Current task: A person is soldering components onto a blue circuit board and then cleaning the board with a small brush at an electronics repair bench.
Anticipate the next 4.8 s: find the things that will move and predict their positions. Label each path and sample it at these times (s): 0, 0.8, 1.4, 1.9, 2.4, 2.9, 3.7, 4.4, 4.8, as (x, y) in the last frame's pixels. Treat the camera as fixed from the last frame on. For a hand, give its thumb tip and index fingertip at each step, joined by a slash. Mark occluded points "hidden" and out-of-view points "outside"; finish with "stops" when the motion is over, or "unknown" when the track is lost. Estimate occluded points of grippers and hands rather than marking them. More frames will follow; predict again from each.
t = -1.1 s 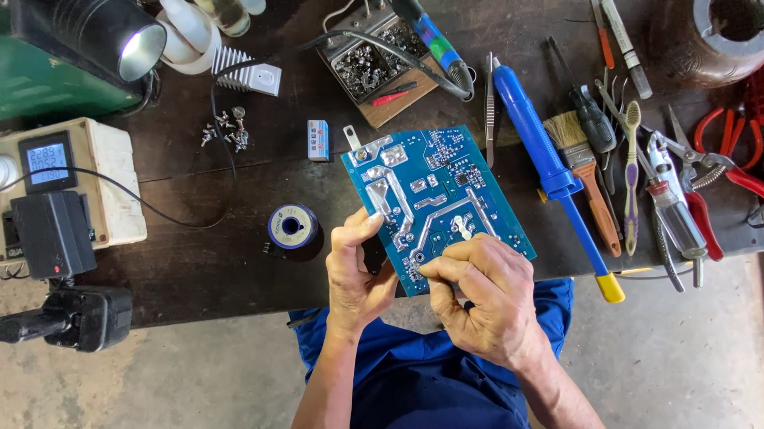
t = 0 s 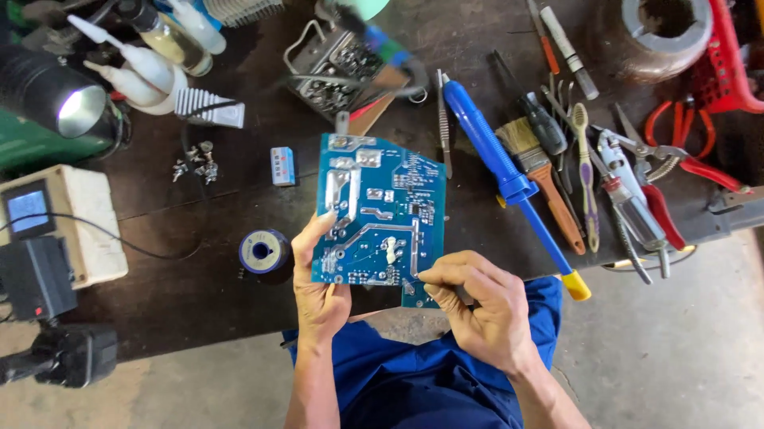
blue circuit board: (380, 218) (378, 213) (375, 211) (382, 229) (380, 231) (380, 231) (381, 231) (375, 237) (370, 233)
small thin metal blade: (417, 276) (401, 260) (399, 267) (433, 288) (442, 277) (442, 275) (441, 270) hidden hidden
left hand: (353, 257)/(328, 223) (356, 261)/(329, 228) (354, 261)/(326, 226) (392, 281)/(340, 256) (392, 295)/(342, 251) (391, 294)/(342, 251) (391, 293)/(342, 252) (359, 268)/(334, 233) (209, 250)/(210, 209)
right hand: (429, 284)/(424, 278) (408, 265)/(408, 259) (405, 269)/(410, 265) (436, 296)/(449, 297) (443, 288)/(454, 287) (446, 283)/(451, 286) (447, 275)/(452, 281) (486, 234)/(480, 234) (482, 227)/(481, 211)

